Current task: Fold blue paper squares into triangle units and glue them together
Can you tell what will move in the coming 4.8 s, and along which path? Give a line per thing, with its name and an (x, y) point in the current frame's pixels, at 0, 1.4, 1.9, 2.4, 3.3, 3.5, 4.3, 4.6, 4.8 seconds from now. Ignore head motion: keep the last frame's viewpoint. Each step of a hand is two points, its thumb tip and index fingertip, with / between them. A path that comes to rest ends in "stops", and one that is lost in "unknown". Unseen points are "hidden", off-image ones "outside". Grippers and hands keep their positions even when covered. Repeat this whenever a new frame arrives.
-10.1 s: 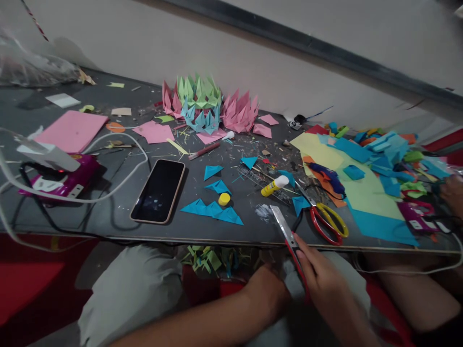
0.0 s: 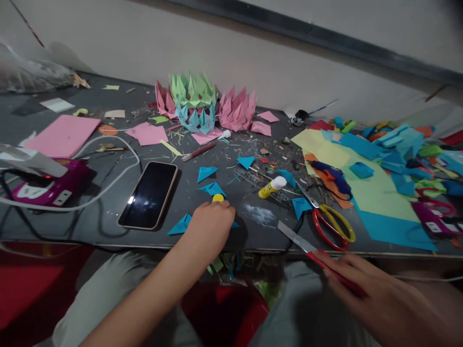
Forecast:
red utility knife: hidden (284, 245) (280, 239) (301, 239) (307, 244) (303, 239) (293, 241) (299, 242) (304, 242)

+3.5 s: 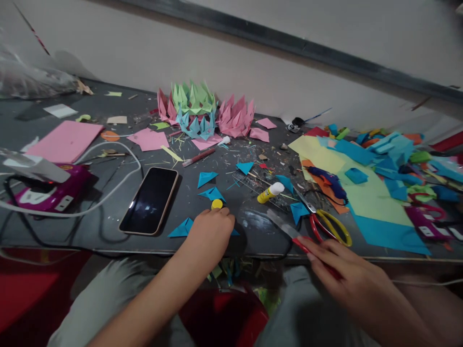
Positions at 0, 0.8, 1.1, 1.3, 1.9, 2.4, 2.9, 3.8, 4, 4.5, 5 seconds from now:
red utility knife: (302, 245) (293, 247) (299, 247) (303, 247) (280, 245) (307, 253) (270, 246) (304, 260) (274, 252) (300, 257) (286, 253)

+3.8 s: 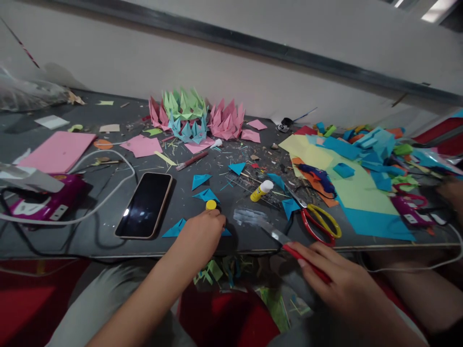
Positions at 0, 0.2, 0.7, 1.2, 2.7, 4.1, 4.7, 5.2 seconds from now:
red utility knife: (295, 254) (267, 248) (292, 251) (279, 247) (294, 245) (279, 228) (264, 228) (276, 231)
right hand: (304, 260)/(286, 242) (276, 255)/(260, 241) (304, 260)/(286, 249) (288, 255)/(272, 238) (303, 253)/(287, 241) (286, 233)/(276, 228) (272, 236)/(261, 231) (286, 238)/(274, 233)

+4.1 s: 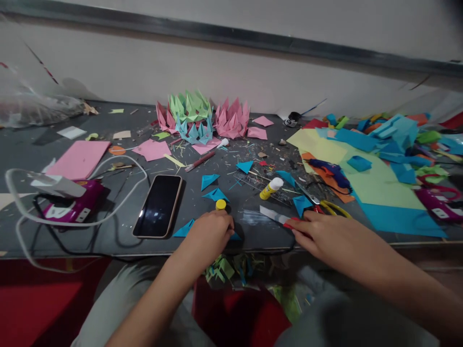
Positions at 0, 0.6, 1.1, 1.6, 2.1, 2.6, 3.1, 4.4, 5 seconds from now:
red utility knife: (291, 226) (275, 226) (288, 228) (315, 235) (273, 232) (286, 234) (318, 236) (318, 244) (338, 249)
right hand: (298, 230)/(288, 225) (283, 233)/(272, 228) (298, 236)/(286, 231) (323, 242)/(314, 242) (282, 242)/(270, 234) (295, 241)/(288, 243) (326, 245)/(314, 243) (343, 261)/(331, 272) (336, 237)/(307, 229)

